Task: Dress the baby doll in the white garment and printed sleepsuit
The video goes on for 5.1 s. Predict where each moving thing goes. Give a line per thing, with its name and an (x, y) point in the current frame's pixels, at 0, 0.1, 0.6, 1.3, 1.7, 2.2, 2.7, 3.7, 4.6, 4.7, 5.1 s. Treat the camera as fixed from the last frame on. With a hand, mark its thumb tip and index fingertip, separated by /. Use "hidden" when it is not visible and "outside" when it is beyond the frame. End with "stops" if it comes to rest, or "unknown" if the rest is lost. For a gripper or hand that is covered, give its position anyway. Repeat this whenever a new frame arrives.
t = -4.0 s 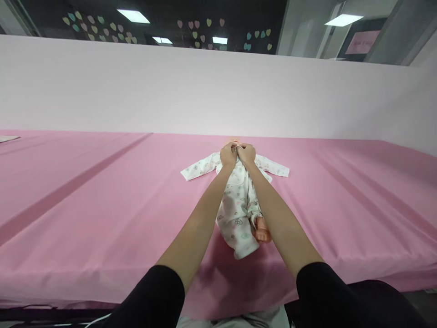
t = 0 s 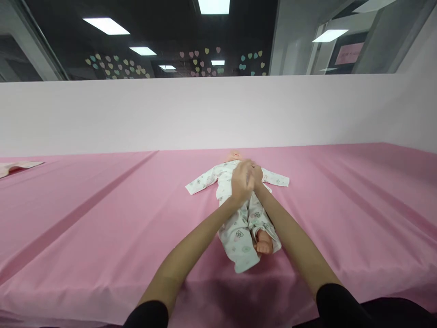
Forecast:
left hand: (248, 168)/(248, 162) (238, 169)/(241, 164) (243, 167)/(241, 167) (236, 170)/(237, 167) (234, 171)/(236, 167) (234, 172)/(234, 169) (234, 170)/(233, 168) (236, 172)/(236, 171) stops
right hand: (248, 166)/(244, 169) (247, 165)/(244, 168) (248, 163)/(245, 165) (244, 166)/(239, 170) (239, 170)/(237, 170) (236, 173)/(236, 174) (238, 171)/(238, 173) stops

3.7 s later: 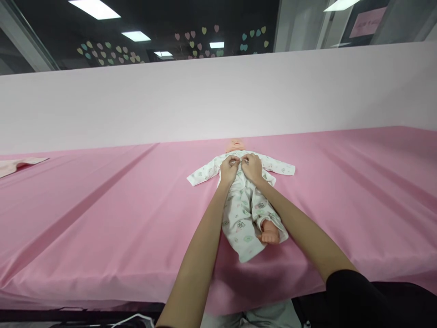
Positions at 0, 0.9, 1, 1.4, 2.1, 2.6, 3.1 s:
left hand: (239, 161)/(239, 160) (237, 160)/(238, 159) (238, 160)/(237, 158) (237, 161)/(238, 161) (248, 171)/(247, 168) stops
right hand: (244, 160)/(241, 160) (241, 162)/(239, 162) (240, 162)/(239, 162) (242, 159)/(240, 160) (255, 171)/(255, 168) (258, 165)/(256, 166) (253, 168)/(247, 171)

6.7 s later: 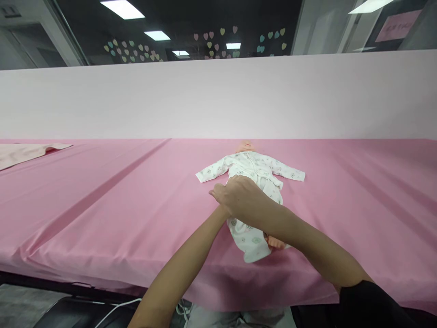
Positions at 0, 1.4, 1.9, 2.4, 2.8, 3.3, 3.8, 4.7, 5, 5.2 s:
right hand: (217, 190)/(231, 204) (205, 221)/(238, 229) (231, 289)/(273, 327) (259, 176)/(258, 179) (276, 185)/(270, 178) (278, 172)/(275, 170) (265, 180)/(264, 187) (259, 185)/(263, 193) (261, 172)/(261, 179) (258, 150)/(255, 155)

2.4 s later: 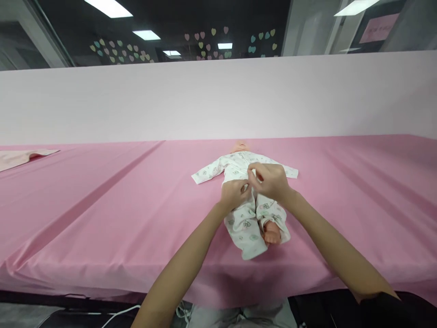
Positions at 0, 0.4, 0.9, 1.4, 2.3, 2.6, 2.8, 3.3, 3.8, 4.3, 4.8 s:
white printed baby shirt: (242, 164) (246, 166) (247, 166) (247, 167) (245, 166) (243, 165) (245, 166) (242, 171) (242, 174) (244, 173) (247, 168)
left hand: (252, 185)/(251, 189) (257, 186)/(255, 189) (254, 191)/(257, 186) (247, 181)/(249, 176) (246, 180)/(245, 182) (252, 186)/(250, 188) (248, 166)/(248, 169) (242, 151)/(241, 152) (241, 152)/(241, 153) (243, 153)/(241, 155) (244, 159)/(242, 161)
right hand: (253, 175)/(253, 178) (271, 183)/(265, 177) (272, 171)/(269, 169) (260, 179)/(259, 186) (254, 185)/(258, 192) (256, 171)/(256, 178) (252, 150)/(250, 156) (247, 153)/(241, 151) (245, 153)/(244, 153) (248, 154)/(246, 153) (252, 162)/(248, 157)

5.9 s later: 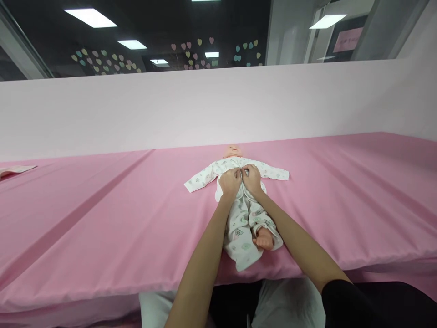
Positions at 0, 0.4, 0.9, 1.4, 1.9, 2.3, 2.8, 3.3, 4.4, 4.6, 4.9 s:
left hand: (238, 171)/(241, 171) (237, 178)/(239, 171) (239, 180)/(240, 180) (239, 180)/(240, 179) (239, 181)/(243, 179) (243, 184)/(242, 176) (228, 174)/(229, 173) (194, 184)/(190, 180) (235, 183)/(227, 171) (236, 185)/(232, 186) (244, 216)/(233, 210)
right hand: (243, 170)/(240, 170) (241, 181)/(238, 173) (244, 180)/(242, 179) (243, 179)/(243, 180) (242, 181)/(241, 179) (244, 178)/(245, 179) (264, 167)/(262, 167) (284, 171)/(288, 173) (249, 178)/(250, 170) (251, 180)/(254, 179) (263, 200)/(263, 203)

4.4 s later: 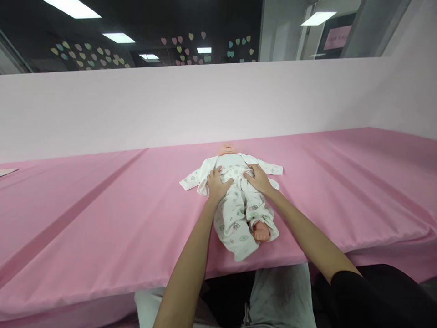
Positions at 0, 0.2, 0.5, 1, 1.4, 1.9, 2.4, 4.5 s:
white printed baby pants: (242, 210) (242, 212) (245, 216) (245, 221) (248, 229) (248, 232) (250, 254) outside
left hand: (231, 179)/(223, 167) (231, 181)/(228, 181) (240, 210)/(229, 204) (245, 234)/(231, 205) (250, 254)/(226, 206) (243, 244)/(228, 211) (232, 262)/(236, 255) outside
right hand: (244, 173)/(245, 166) (246, 175)/(249, 175) (258, 194)/(258, 197) (265, 210)/(259, 201) (259, 249)/(263, 199) (257, 239)/(260, 213) (265, 248)/(265, 248) outside

